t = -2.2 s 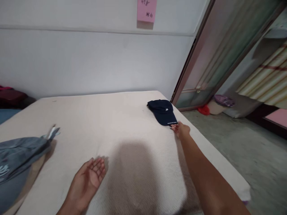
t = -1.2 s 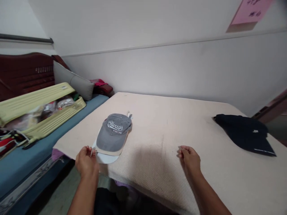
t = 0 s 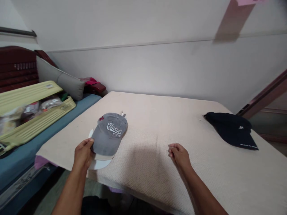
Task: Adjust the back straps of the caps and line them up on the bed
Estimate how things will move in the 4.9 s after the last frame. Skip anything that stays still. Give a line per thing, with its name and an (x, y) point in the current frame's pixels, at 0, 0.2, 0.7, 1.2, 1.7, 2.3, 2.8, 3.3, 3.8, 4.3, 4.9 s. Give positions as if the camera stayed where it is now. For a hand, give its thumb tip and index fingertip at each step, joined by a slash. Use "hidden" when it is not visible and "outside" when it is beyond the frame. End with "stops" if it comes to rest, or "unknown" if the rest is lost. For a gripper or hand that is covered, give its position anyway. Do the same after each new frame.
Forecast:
gray cap with Always lettering: (110, 133) (105, 130) (109, 129) (157, 160) (159, 193) (163, 190) (165, 196) (167, 198) (167, 197) stops
left hand: (94, 139)/(93, 139) (89, 138)/(90, 136) (94, 138)/(97, 130) (141, 161)/(141, 156) (150, 169)/(151, 162) (163, 162)/(164, 155) (170, 158)/(168, 157) (173, 159)/(172, 158) (171, 156)/(170, 156) (168, 156)/(168, 154) (170, 156)/(168, 155)
right hand: (170, 147)/(170, 146) (170, 147)/(169, 146) (167, 145)/(165, 147) (181, 150)/(175, 144) (201, 211)/(177, 190) (200, 154)/(192, 155) (196, 153)/(195, 154) (174, 159)/(176, 162) (182, 153)/(175, 154) (177, 151)/(174, 157) (171, 155)/(172, 159)

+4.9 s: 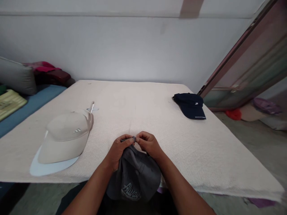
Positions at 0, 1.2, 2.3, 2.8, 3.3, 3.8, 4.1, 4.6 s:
left hand: (134, 140)/(133, 139) (132, 139)/(132, 139) (134, 141)/(134, 141) (133, 141)/(134, 142) (135, 143)/(136, 138) (135, 143)/(134, 142) (134, 145)/(135, 143) (136, 147)/(137, 146)
right hand: (136, 139)/(138, 142) (136, 138)/(137, 141) (136, 139)/(138, 145) (136, 141)/(139, 146) (137, 141)/(138, 144) (136, 143)/(135, 141) (137, 142)/(137, 141) (145, 136)/(144, 135)

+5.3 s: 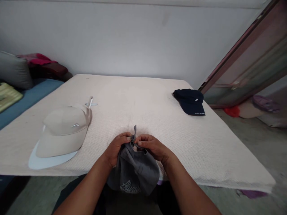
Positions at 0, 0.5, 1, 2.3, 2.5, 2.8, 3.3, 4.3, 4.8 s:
left hand: (132, 140)/(133, 138) (136, 141)/(134, 140) (138, 143)/(135, 141) (139, 146)/(138, 145) stops
right hand: (137, 143)/(137, 144) (141, 136)/(141, 137) (141, 144)/(143, 142) (142, 148)/(141, 147) (143, 146)/(142, 146) (142, 148)/(142, 148) (142, 148)/(142, 148) (141, 148)/(141, 147) (141, 146)/(141, 146)

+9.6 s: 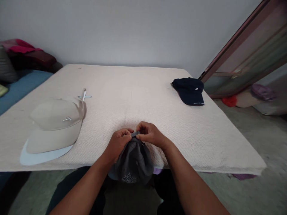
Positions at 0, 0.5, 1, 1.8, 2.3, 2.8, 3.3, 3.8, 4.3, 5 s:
gray cap with Always lettering: (133, 162) (133, 161) (134, 162) (143, 153) (146, 156) (115, 128) (134, 119) (169, 74) (168, 91) (167, 92)
left hand: (131, 137)/(130, 139) (132, 135)/(130, 138) (135, 137)/(135, 139) (135, 134)/(141, 135) (133, 140)/(133, 137) (85, 110)/(89, 101) (108, 109)/(114, 108) (126, 117)/(129, 114) (127, 119)/(128, 117) (90, 121)/(89, 122)
right hand: (137, 137)/(138, 133) (140, 138)/(140, 133) (139, 139)/(139, 134) (158, 120)/(153, 120) (158, 115)/(155, 121) (152, 130)/(143, 132) (164, 121)/(159, 117) (182, 82)/(183, 80) (179, 98)/(182, 100) (155, 119)/(155, 117)

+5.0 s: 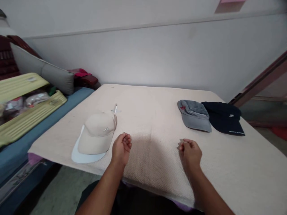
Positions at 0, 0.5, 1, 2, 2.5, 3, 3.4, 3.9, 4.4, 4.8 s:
beige cap: (97, 133) (97, 133) (117, 138) (167, 151) (160, 177) (166, 187) (167, 189) (167, 191) (166, 191) (167, 193)
left hand: (127, 134)/(126, 135) (70, 151)/(67, 151) unknown
right hand: (184, 143)/(184, 140) (175, 142)/(174, 140) (175, 142)/(173, 140) (192, 139)/(185, 137) (192, 173)/(180, 161) (196, 150)/(192, 146) (195, 147)/(187, 153) (186, 154)/(188, 161) (183, 157)/(182, 163) (183, 159)/(179, 163)

